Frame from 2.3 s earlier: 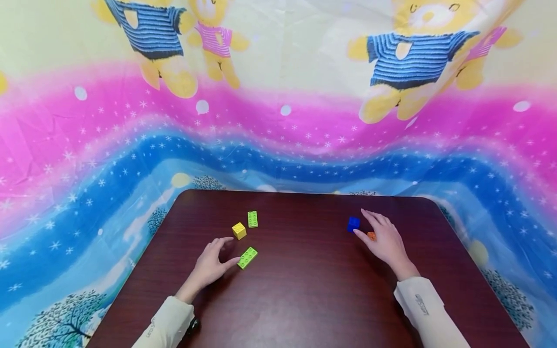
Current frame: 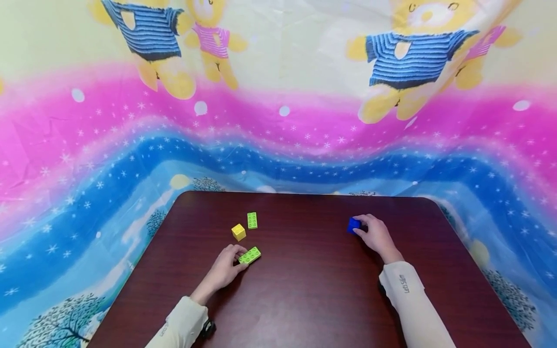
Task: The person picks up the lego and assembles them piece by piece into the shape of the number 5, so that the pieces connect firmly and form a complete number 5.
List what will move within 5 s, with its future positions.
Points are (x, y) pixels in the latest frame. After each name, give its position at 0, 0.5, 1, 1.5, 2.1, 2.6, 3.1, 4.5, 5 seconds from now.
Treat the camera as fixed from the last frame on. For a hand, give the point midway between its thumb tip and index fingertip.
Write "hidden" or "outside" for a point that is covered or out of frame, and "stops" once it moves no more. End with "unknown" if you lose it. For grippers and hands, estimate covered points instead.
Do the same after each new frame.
long green lego brick: (250, 256) (265, 254) (292, 257) (304, 270) (305, 279) stops
blue square lego brick: (354, 225) (354, 225) (354, 225) (354, 225) (354, 225) (354, 225) (354, 225) (334, 250) (320, 267)
left hand: (249, 260) (265, 258) (291, 260) (304, 271) (305, 281) stops
right hand: (358, 224) (358, 223) (358, 224) (358, 224) (358, 224) (357, 224) (358, 224) (335, 250) (321, 268)

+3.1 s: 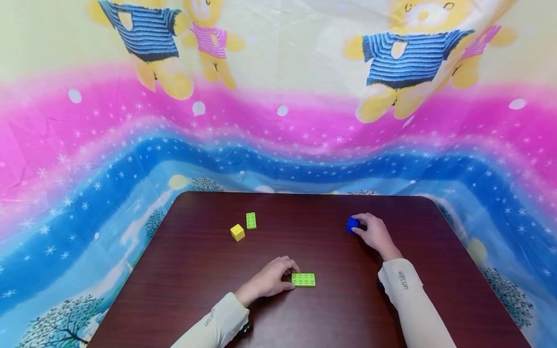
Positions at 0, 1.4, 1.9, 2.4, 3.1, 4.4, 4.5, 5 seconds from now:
blue square lego brick: (352, 224) (333, 249) (319, 266) (313, 271) stops
right hand: (357, 223) (334, 250) (320, 268) (314, 273) (312, 275) stops

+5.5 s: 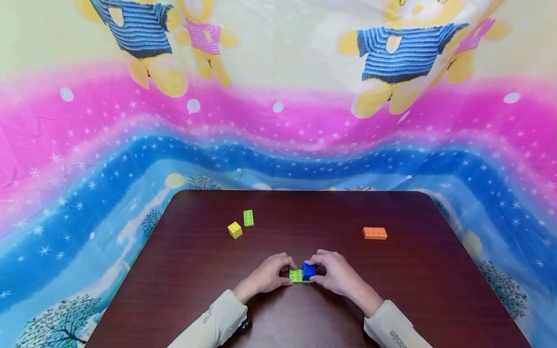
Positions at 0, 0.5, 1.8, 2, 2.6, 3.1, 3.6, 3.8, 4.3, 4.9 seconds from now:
right hand: (310, 273) (309, 274) (309, 274) (308, 275) (314, 268) (359, 236) (384, 229) (386, 232) (386, 237) (385, 237)

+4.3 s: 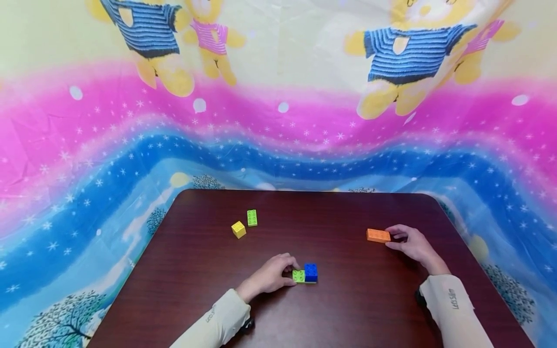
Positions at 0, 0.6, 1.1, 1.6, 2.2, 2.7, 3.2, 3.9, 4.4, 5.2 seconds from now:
orange lego brick: (379, 236) (378, 235) (378, 235) (370, 235) (354, 236) (342, 240) (329, 248) (312, 260) (307, 264) (306, 266)
right hand: (390, 239) (389, 239) (389, 239) (382, 237) (366, 239) (353, 243) (341, 250) (321, 263) (317, 268) (316, 270)

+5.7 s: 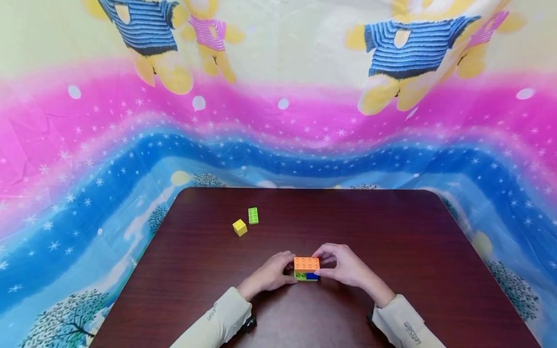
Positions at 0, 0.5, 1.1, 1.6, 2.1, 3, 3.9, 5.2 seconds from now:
left hand: (302, 276) (302, 276) (301, 277) (301, 277) (301, 276) (284, 246) (241, 219) (245, 224)

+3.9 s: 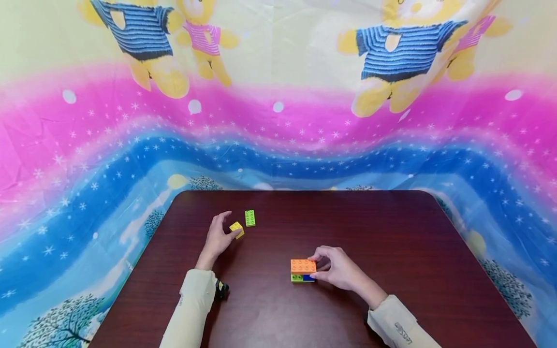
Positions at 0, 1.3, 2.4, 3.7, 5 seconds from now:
yellow square lego brick: (237, 230) (238, 228) (254, 220) (286, 248) (296, 259)
left hand: (238, 221) (242, 226) (260, 218) (293, 249) (302, 260)

